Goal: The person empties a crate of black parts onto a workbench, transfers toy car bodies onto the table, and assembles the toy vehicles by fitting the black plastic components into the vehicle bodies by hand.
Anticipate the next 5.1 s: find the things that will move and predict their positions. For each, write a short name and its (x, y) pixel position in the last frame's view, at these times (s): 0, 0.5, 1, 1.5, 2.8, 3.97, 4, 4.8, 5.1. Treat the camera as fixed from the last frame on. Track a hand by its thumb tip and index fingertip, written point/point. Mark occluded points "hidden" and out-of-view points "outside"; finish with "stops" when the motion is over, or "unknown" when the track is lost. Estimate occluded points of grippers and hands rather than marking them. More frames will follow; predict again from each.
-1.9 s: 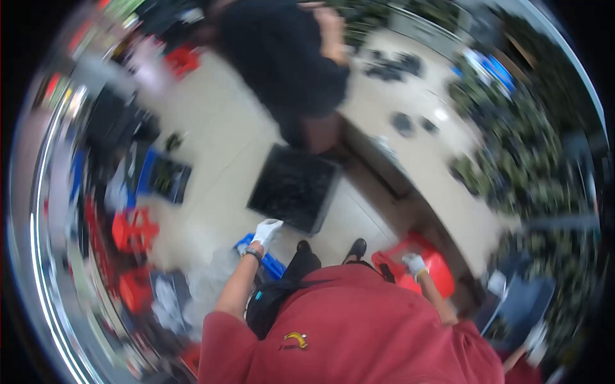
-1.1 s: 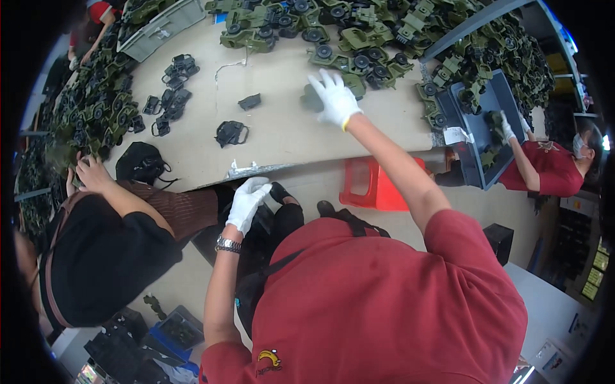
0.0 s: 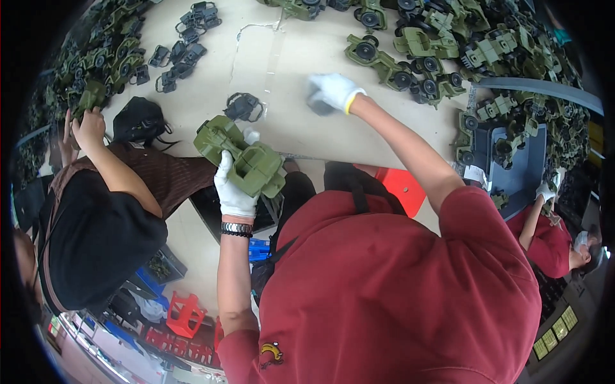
green toy vehicle: (240, 156) (242, 118) (257, 91) (278, 87) (284, 89) (246, 62) (213, 55) (157, 50) (157, 50)
green toy vehicle: (380, 62) (380, 62) (380, 62) (380, 62) (380, 62) (380, 62) (380, 62) (346, 138) (307, 156)
small black plastic part: (320, 104) (321, 109) (321, 118) (335, 124) (335, 124) hidden hidden hidden hidden
left hand: (222, 151)/(237, 130) (250, 114)/(260, 102) (301, 103)/(292, 82) (334, 105)/(321, 79) (343, 105)/(329, 80) (226, 50)/(255, 47) (193, 40)/(226, 33) (282, 75)/(317, 109) (293, 176)/(312, 152)
right hand: (313, 100)/(311, 91) (331, 121)/(330, 94) (343, 161)/(349, 103) (367, 170)/(381, 107) (382, 168)/(399, 125) (378, 91)/(393, 59) (380, 88)/(394, 58) (383, 131)/(344, 106) (270, 117)/(261, 107)

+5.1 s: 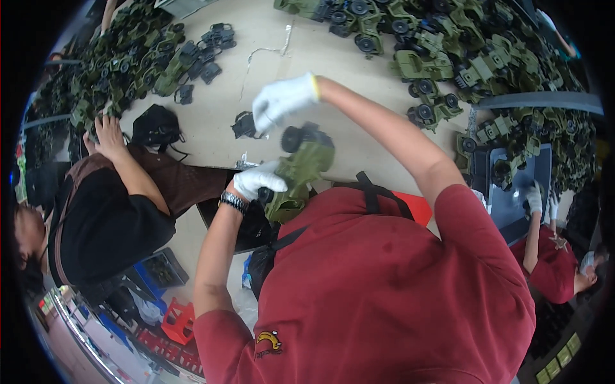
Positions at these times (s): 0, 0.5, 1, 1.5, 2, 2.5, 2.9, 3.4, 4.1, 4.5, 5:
green toy vehicle: (300, 173) (237, 188) (255, 115) (266, 110) (262, 118) (273, 126) (307, 148) (310, 107) (324, 83) (264, 65) (188, 54)
green toy vehicle: (432, 110) (432, 110) (432, 110) (432, 110) (432, 110) (432, 110) (432, 110) (432, 110) (429, 113) (425, 113) (382, 111)
small black plastic part: (246, 124) (254, 105) (308, 135) (334, 135) (330, 146) hidden hidden hidden hidden hidden hidden
left hand: (282, 188)/(307, 169) (232, 191)/(247, 173) (265, 115)/(267, 100) (285, 115)/(278, 96) (292, 123)/(280, 107) (293, 123)/(302, 113) (307, 143)/(328, 135) (313, 87)/(336, 94) (316, 54)/(355, 65) (153, 10)/(169, 17) (358, 131)/(369, 77)
right hand: (267, 134)/(262, 126) (260, 113)/(250, 97) (321, 152)/(305, 142) (323, 166)/(323, 106) (323, 174)/(321, 110) (329, 172)/(320, 112) (321, 159)/(328, 122) (420, 100)/(438, 88) (411, 134)/(419, 116) (432, 123)/(438, 110) (436, 98)/(412, 88)

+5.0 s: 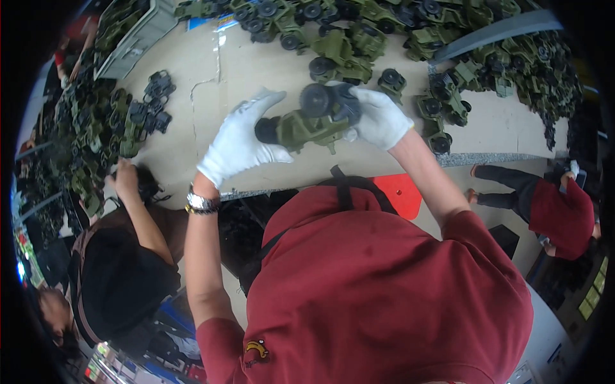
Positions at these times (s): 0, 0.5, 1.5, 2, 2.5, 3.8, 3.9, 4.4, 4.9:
green toy vehicle: (309, 120) (212, 221) (200, 164) (201, 170) (242, 179) hidden hidden hidden hidden
small black plastic part: (216, 161) (216, 163) (244, 163) (253, 179) hidden hidden hidden hidden hidden
left hand: (288, 152)/(281, 94) (202, 220)/(219, 201) (214, 162)/(209, 151) (225, 172)/(217, 158) (236, 175)/(251, 156) (209, 157)/(208, 151) (222, 188)/(224, 184) (249, 275)/(253, 274) (274, 273)/(276, 271)
right hand: (358, 87)/(331, 85) (220, 156)/(207, 150) (248, 177)/(227, 143) (258, 210)/(228, 147) (256, 206)/(237, 148) (319, 141)/(314, 128) (326, 142)/(322, 130) (299, 218)/(295, 210) (276, 243)/(274, 231)

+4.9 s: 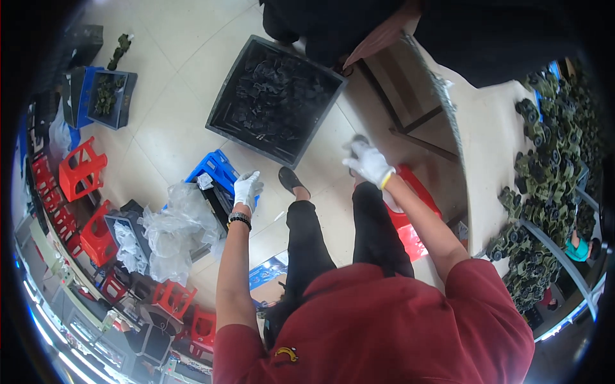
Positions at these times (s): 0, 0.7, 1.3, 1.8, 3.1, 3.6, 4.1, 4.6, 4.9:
black plastic crate: (276, 101) (276, 101) (276, 101) (276, 104) (344, 303) (376, 344) (446, 299) (530, 318) (551, 312)
heap of black plastic parts: (274, 93) (274, 93) (282, 90) (282, 98) (386, 352) (420, 383) (533, 303) (574, 251) (576, 239)
left hand: (260, 173)/(257, 172) (253, 105)/(263, 120) (270, 132)/(251, 125) (260, 154)/(252, 147) (256, 336)/(241, 318) outside (554, 346)/(547, 355) unknown
right hand: (344, 161)/(349, 149) (269, 67)/(283, 53) (276, 104)/(284, 91) (329, 80)/(335, 69) (428, 271)/(436, 268) (467, 251)/(474, 235) (465, 179)/(461, 168) (494, 212)/(488, 185) (469, 225)/(460, 210)

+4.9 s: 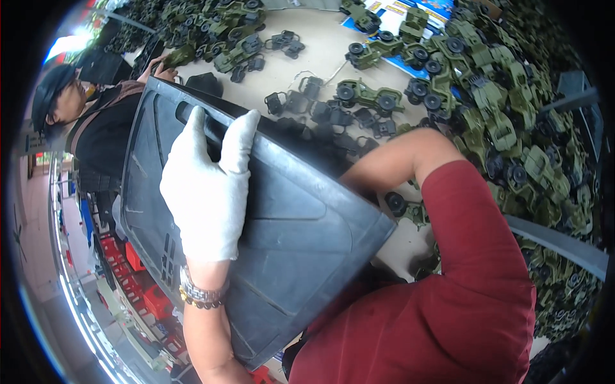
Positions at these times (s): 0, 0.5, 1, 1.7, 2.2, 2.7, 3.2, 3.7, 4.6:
black plastic crate: (255, 211) (260, 204) (258, 201) (266, 197) (254, 209) (242, 224) (239, 230) (241, 262) (248, 236)
heap of black plastic parts: (322, 125) (306, 104) (314, 72) (314, 72) (318, 92) (327, 88) stops
left hand: (249, 121)/(196, 115) (250, 122)/(200, 112) (228, 141)/(187, 125) (244, 144)/(199, 124) (210, 150)/(179, 133) (158, 186)/(158, 161) (143, 254)/(147, 216) (192, 287)/(194, 276) (244, 273)/(233, 270)
right hand: (279, 191)/(255, 177) (296, 153)/(275, 145) (235, 181)/(238, 176) (276, 168)/(254, 168) (312, 89)/(300, 80) (323, 199)/(304, 200) (332, 125)/(332, 119) (324, 212)/(328, 201) (288, 230)/(288, 223)

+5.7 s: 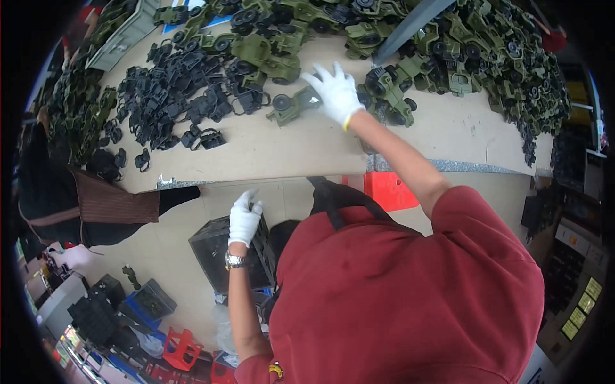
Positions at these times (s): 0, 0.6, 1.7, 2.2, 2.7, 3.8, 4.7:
green toy vehicle: (296, 105) (270, 101) (175, 136) (194, 97) (189, 121) (206, 91) (212, 74)
small black plastic part: hidden hidden (285, 98) (297, 126) (266, 145) (253, 109) (259, 103)
left hand: (259, 203)/(254, 191) (246, 163)/(249, 146) (170, 133)/(195, 119) (185, 90)/(212, 84) (177, 114)/(196, 108) (221, 98)/(219, 87) (241, 96)/(236, 77)
right hand: (324, 97)/(310, 75) (293, 116)/(290, 104) (282, 107)/(288, 106) (302, 125)/(299, 119) (272, 143)/(277, 135) (245, 128)/(248, 86) (251, 134)/(254, 77)

